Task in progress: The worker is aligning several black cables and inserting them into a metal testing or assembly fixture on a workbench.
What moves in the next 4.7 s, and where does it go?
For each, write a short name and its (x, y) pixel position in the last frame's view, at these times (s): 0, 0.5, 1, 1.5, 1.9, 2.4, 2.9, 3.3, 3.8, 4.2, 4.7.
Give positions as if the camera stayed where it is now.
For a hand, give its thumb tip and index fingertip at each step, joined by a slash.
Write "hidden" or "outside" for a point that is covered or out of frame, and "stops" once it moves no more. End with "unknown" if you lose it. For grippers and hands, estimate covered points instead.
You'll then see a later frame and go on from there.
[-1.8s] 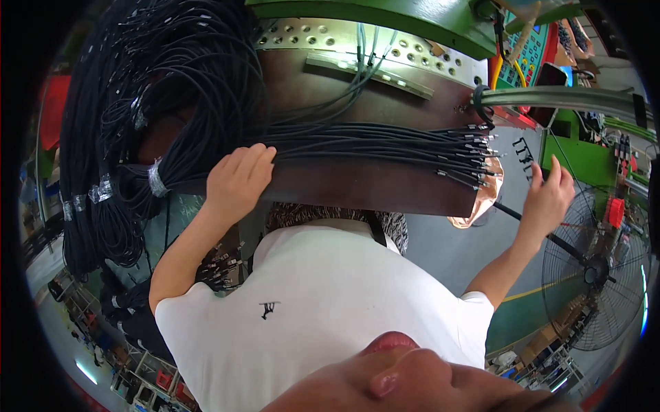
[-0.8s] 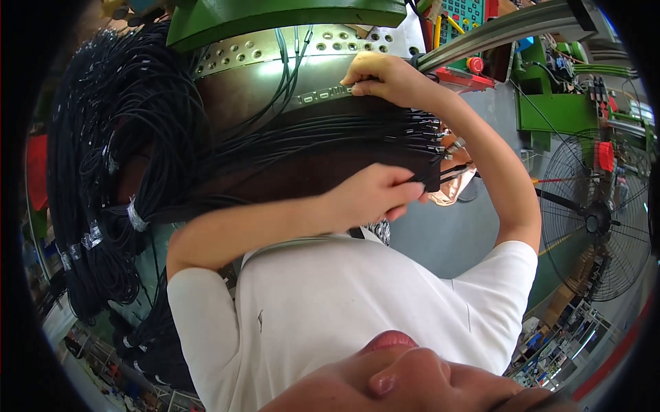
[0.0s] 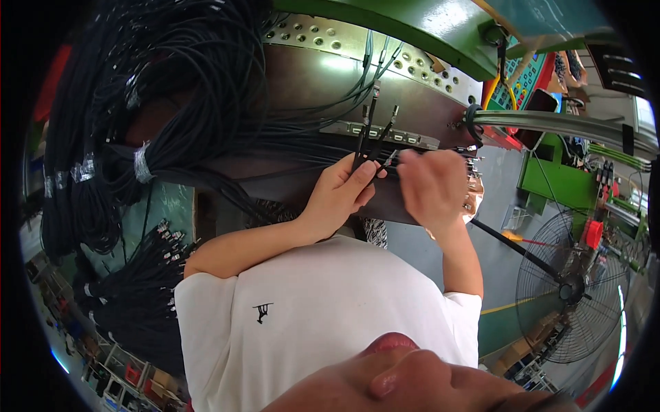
slotted metal fixture bar: (379, 135) (359, 129) (367, 128) (369, 131) (372, 129) (373, 127) (377, 127) (372, 126) (371, 127) (379, 129) (379, 129)
small bunch of black cables: (335, 105) (335, 105) (335, 105) (335, 105) (335, 105) (335, 105) (335, 105) (335, 105) (358, 94) (360, 90) (350, 118)
small bunch of black cables: (361, 165) (337, 177) (349, 186) (365, 210) (362, 205) (368, 203) (388, 212) (387, 211) (381, 214) (374, 221) (374, 221)
left hand: (371, 165)/(380, 173) (335, 155)/(356, 169) (356, 177)/(373, 187) (369, 183)/(390, 201) (374, 190)/(399, 205) (376, 194)/(402, 208) (401, 201)/(418, 224) (383, 206)/(381, 218) (378, 12)/(391, 25) (382, 17)/(407, 48) (376, 50)/(380, 77)
right hand: (405, 169)/(407, 146) (369, 145)/(357, 130) (387, 137)/(384, 128) (397, 142)/(394, 130) (402, 142)/(405, 134) (404, 140)/(407, 135) (414, 156)/(417, 139) (417, 145)/(417, 139) (415, 148)/(414, 141) (426, 17)/(435, 11) (417, 29)/(426, 28)

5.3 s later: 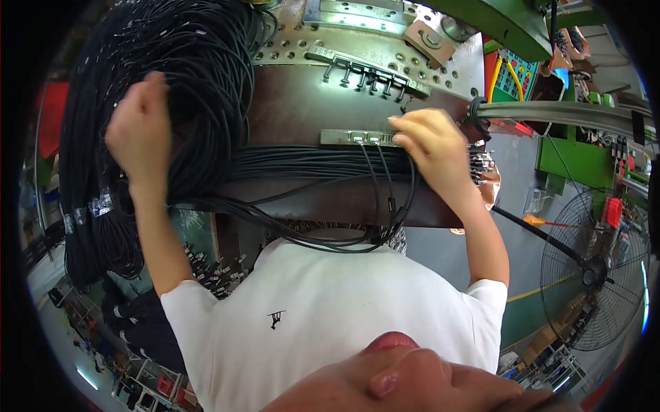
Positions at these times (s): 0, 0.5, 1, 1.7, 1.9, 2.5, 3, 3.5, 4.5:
slotted metal fixture bar: (373, 139) (342, 35) hidden hidden hidden hidden hidden hidden hidden
small bunch of black cables: (387, 227) (370, 145) (349, 101) (354, 115) (355, 116) (348, 111) (348, 111) (348, 111) (289, 83)
black plastic molding runner: (366, 79) (366, 79) (366, 79) (366, 79) (366, 79) (366, 79) (366, 79) (366, 79) (461, 110)
left hand: (162, 86)/(159, 111) (375, 117)/(397, 144) (354, 5)/(360, 20) (319, 21)/(310, 17) (317, 13)/(308, 11) (254, 223)/(250, 208) (251, 207)/(248, 192) (296, 253)/(302, 238) (336, 109)/(335, 88)
right hand: (405, 131)/(401, 113) (386, 51)/(380, 42) (400, 15)/(391, 6) (386, 24)/(393, 20) (397, 18)/(400, 11) (432, 219)/(438, 209) (424, 207)/(425, 205) (487, 195)/(493, 185) (450, 118)/(454, 109)

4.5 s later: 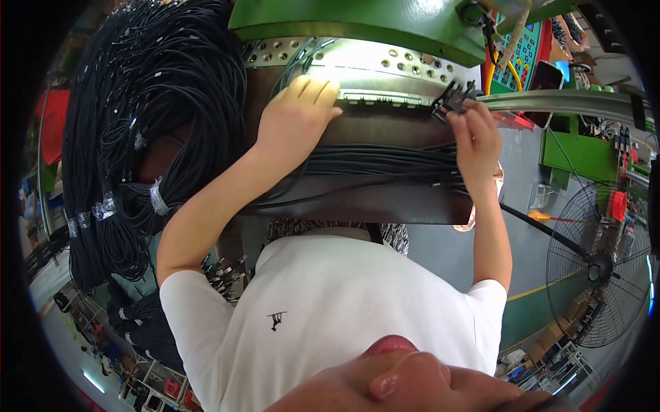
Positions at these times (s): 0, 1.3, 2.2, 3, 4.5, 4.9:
slotted metal fixture bar: (379, 97) (379, 97) (379, 97) (357, 124) (351, 123) (361, 124)
small bunch of black cables: (288, 80) (306, 106) stops
small bunch of black cables: hidden (374, 160) (455, 196) (349, 184) (349, 205) (354, 202)
left hand: (333, 104)/(332, 84) (350, 160)/(359, 150) (450, 203)/(440, 210) (361, 164)/(379, 176) (369, 165)/(392, 191) (338, 150)/(367, 168)
right hand: (445, 110)/(449, 101) (444, 133)/(449, 119) (490, 181)/(469, 163) (389, 130)/(382, 118) (391, 142)/(386, 133) (406, 144)/(401, 130)

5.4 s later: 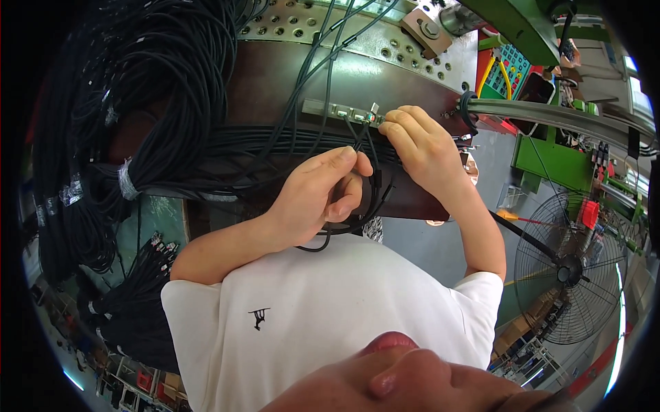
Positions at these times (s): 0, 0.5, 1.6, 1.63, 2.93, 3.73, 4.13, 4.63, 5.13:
slotted metal fixture bar: hidden hidden (370, 21) (373, 27) (369, 60) stops
small bunch of black cables: (307, 91) (307, 91) (245, 135) (177, 140) hidden hidden hidden hidden hidden
small bunch of black cables: (366, 201) (384, 204) (375, 208) (375, 208) (343, 81) (343, 92) (334, 99) stops
black plastic molding runner: hidden hidden (387, 41) (391, 46) (361, 77) stops
left hand: (346, 148)/(365, 174) (363, 179)/(363, 177) (266, 82)/(267, 116) (182, 73)/(190, 103) outside outside (236, 217)/(237, 204) (225, 192)/(227, 181) (253, 208)/(253, 190)
right hand: (395, 142)/(390, 128) (408, 132)/(407, 126) (385, 40)/(390, 40) (392, 50)/(399, 48) (397, 5)/outside (392, 8)/(403, 2) (448, 208)/(461, 196) (409, 205)/(415, 196) (412, 217)/(418, 207)

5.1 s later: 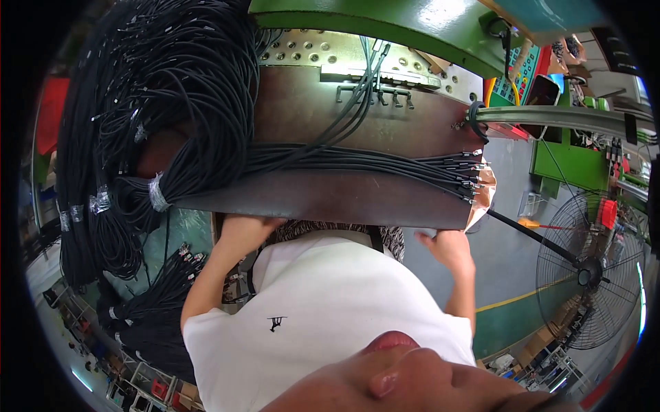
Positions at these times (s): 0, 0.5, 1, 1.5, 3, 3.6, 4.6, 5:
slotted metal fixture bar: (381, 77) (381, 77) (381, 77) (381, 77) (388, 140) (397, 140) (389, 135) (393, 138)
small bunch of black cables: (345, 118) (337, 122) (331, 114) stops
small bunch of black cables: hidden hidden (352, 152) (473, 187) (358, 193) (361, 180) (369, 198) (384, 203)
black plastic molding runner: (374, 95) (398, 112) hidden hidden hidden hidden hidden hidden
left hand: (280, 221)/(279, 205) (327, 180)/(324, 130) (256, 146)/(261, 136) (481, 191)/(471, 199) (368, 164)/(374, 178) (378, 182)/(370, 184) (368, 181)/(383, 195) (373, 180)/(385, 184)
right hand: (431, 227)/(437, 217) (421, 122)/(429, 105) (425, 211)/(426, 199) (433, 183)/(437, 168) (385, 162)/(381, 147) (391, 159)/(386, 152) (389, 142)/(391, 137) (420, 144)/(414, 130)

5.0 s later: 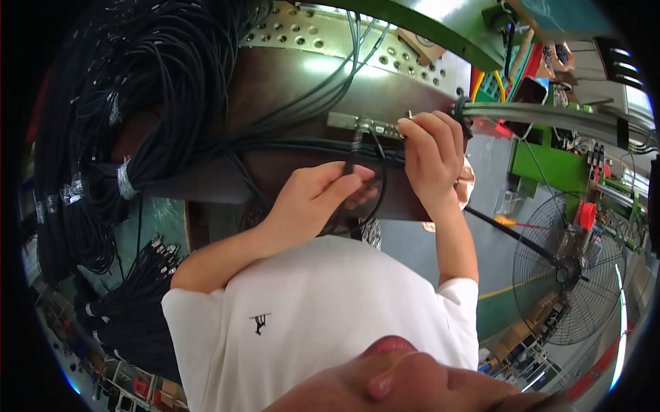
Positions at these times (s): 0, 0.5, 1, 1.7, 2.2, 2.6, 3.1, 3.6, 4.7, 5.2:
slotted metal fixture bar: (379, 128) (377, 128) (381, 129) (386, 129) (376, 122) (378, 128) (380, 129) (386, 132) (386, 132) (361, 123)
small bunch of black cables: (315, 101) (315, 101) (315, 101) (315, 101) (315, 101) (339, 83) (346, 86) (344, 85) (136, 66) hidden
small bunch of black cables: (366, 196) (366, 200) (375, 192) (403, 187) (389, 197) (386, 200) (385, 200) (383, 203) (383, 203) (364, 191)
left hand: (356, 171)/(368, 175) (357, 152)/(370, 162) (378, 169)/(379, 197) (414, 204)/(399, 226) (344, 74)/(349, 68) (370, 11)/(376, 28) (374, 10)/(391, 23) (380, 31)/(402, 35) (84, 47)/(106, 38) (376, 172)/(365, 183)
right hand: (406, 136)/(403, 121) (391, 153)/(389, 138) (410, 152)/(410, 136) (433, 143)/(437, 134) (424, 147)/(424, 139) (423, 146)/(423, 138) (423, 150)/(423, 143) (431, 18)/(432, 14) (377, 80)/(383, 69) (384, 134)/(385, 117)

